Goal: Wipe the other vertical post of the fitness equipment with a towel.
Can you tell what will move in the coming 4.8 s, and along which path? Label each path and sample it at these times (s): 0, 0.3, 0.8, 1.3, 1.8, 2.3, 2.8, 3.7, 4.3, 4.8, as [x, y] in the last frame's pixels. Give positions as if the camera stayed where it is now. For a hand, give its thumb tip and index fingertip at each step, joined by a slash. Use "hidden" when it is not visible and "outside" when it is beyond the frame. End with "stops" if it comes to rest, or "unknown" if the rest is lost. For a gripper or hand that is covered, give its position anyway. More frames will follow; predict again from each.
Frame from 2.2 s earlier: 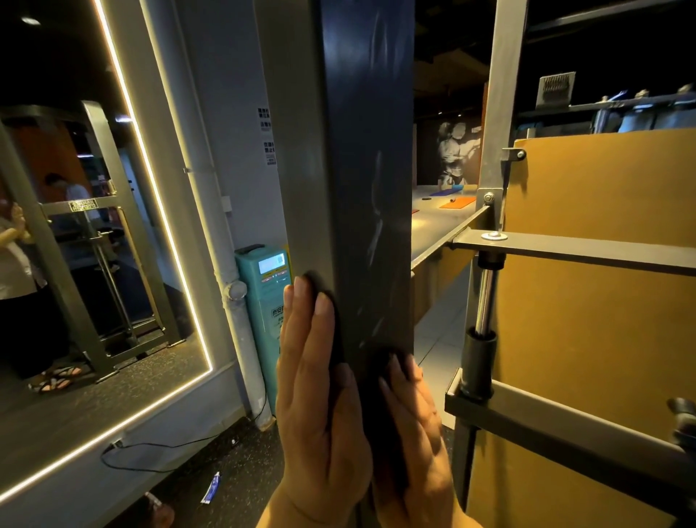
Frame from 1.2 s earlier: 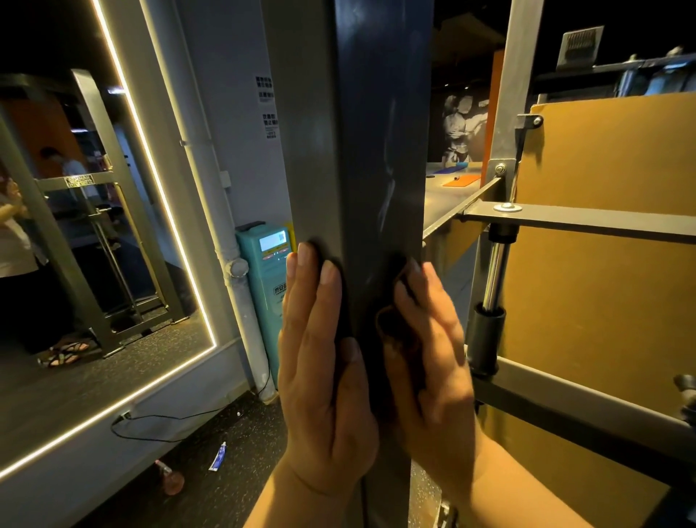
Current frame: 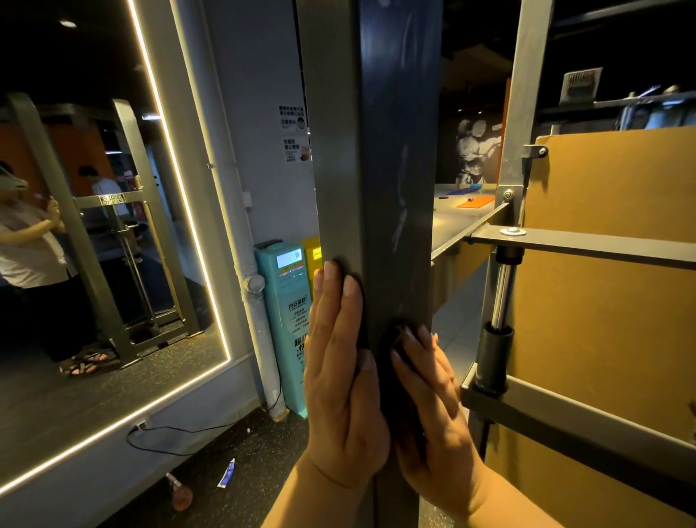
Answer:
dark brown towel: [400, 376] [395, 313] [412, 311] [412, 335] [413, 361] [415, 318] [413, 256] [393, 332] [402, 228] [413, 232]
left hand: [366, 336]/[345, 281] [366, 339]/[347, 277] [367, 347]/[347, 285] [370, 348]/[347, 286] [374, 345]/[347, 286] [370, 341]/[345, 284] [368, 349]/[344, 289] [364, 268]/[337, 203] [368, 174]/[335, 85] [366, 165]/[336, 89]
right hand: [381, 386]/[396, 338] [387, 327]/[396, 279] [403, 320]/[413, 280] [403, 339]/[416, 290] [400, 359]/[411, 320] [411, 327]/[415, 288] [411, 281]/[419, 244] [380, 326]/[402, 268] [383, 253]/[408, 187] [408, 249]/[420, 185]

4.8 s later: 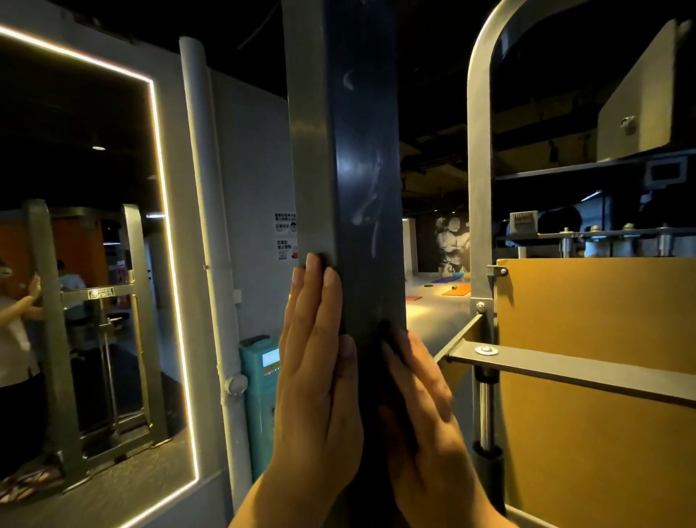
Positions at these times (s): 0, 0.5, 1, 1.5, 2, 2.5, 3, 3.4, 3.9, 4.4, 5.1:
dark brown towel: [389, 381] [385, 339] [385, 357] [398, 352] [397, 354] [379, 355] [378, 434] [374, 278] [371, 241] [374, 298] [380, 254]
left hand: [346, 334]/[323, 275] [340, 347]/[324, 287] [342, 354]/[322, 291] [343, 356]/[321, 296] [342, 356]/[320, 297] [339, 359]/[321, 298] [362, 437]/[337, 381] [331, 254]/[316, 186] [350, 156]/[328, 66] [333, 173]/[317, 113] [331, 186]/[317, 132]
right hand: [386, 396]/[393, 339] [383, 354]/[386, 301] [382, 371]/[387, 321] [396, 365]/[406, 323] [393, 363]/[399, 321] [379, 371]/[388, 318] [349, 436]/[377, 394] [374, 295]/[378, 243] [366, 254]/[370, 189] [375, 312]/[366, 265] [395, 261]/[394, 219]

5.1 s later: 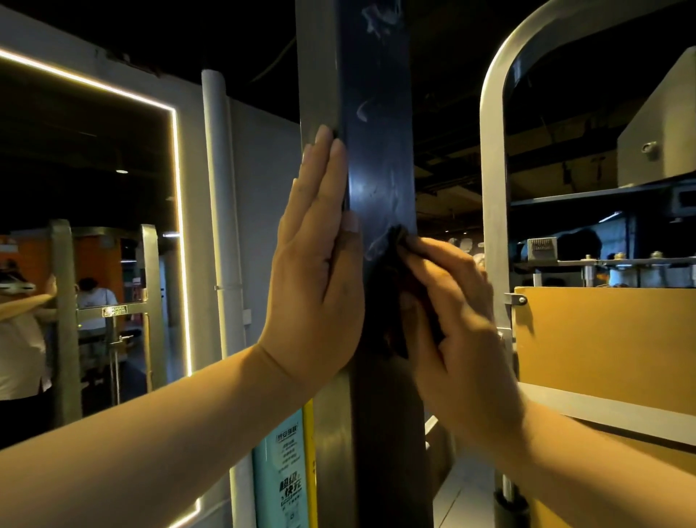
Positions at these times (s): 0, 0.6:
dark brown towel: [394, 288] [380, 298]
right hand: [409, 296]/[409, 252] [389, 307]/[380, 255]

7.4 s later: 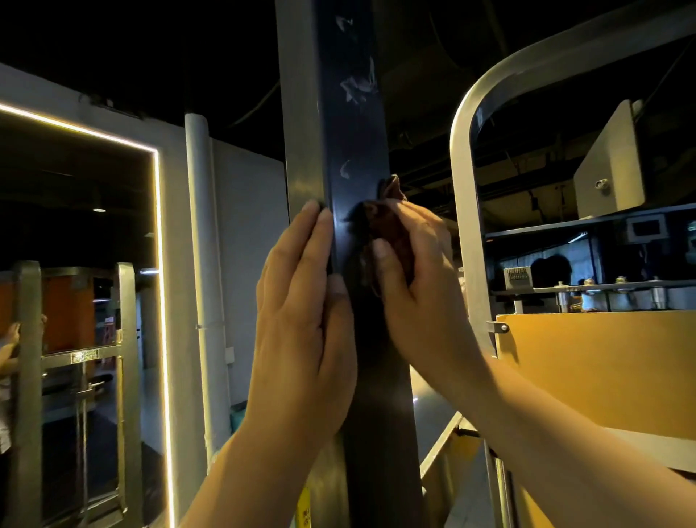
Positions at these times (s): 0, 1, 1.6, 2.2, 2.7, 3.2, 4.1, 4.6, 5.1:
dark brown towel: [387, 231] [372, 249] [364, 232] [354, 168] [356, 196] [366, 248] [343, 199] [356, 141] [358, 71]
left hand: [328, 283]/[318, 219] [330, 218]/[313, 145] [317, 221]/[311, 158] [316, 231]/[311, 170] [318, 238]/[311, 171] [313, 282]/[310, 222] [309, 230]/[311, 180] [320, 137]/[315, 88] [319, 38]/outside
right hand: [382, 243]/[392, 207] [367, 282]/[368, 229] [364, 246]/[356, 192] [352, 182]/[348, 129] [356, 222]/[350, 170] [367, 267]/[367, 219] [341, 211]/[337, 156] [353, 152]/[357, 95] [359, 80]/[358, 26]

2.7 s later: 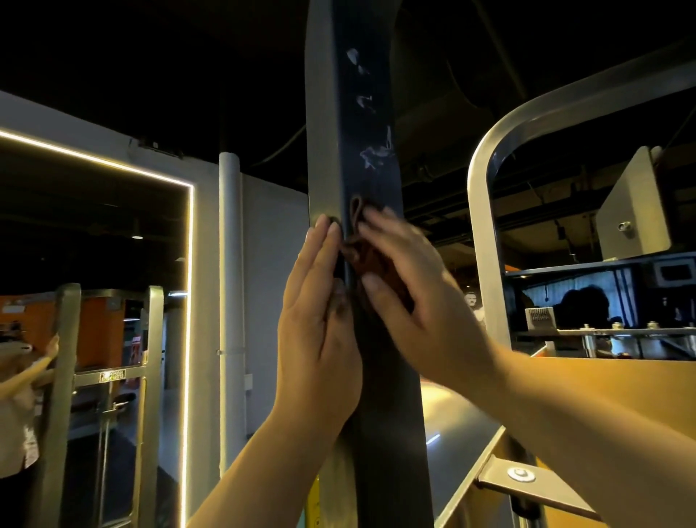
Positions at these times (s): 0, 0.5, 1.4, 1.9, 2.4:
dark brown towel: [372, 253] [381, 300] [360, 256] [374, 203] [376, 139]
left hand: [337, 293]/[331, 232] [331, 334]/[330, 277] [329, 286]/[331, 239] [340, 202]/[337, 160] [341, 119]/[326, 65]
right hand: [372, 277]/[367, 229] [382, 318]/[382, 272] [358, 268]/[355, 218] [371, 213]/[374, 162] [376, 147]/[376, 102]

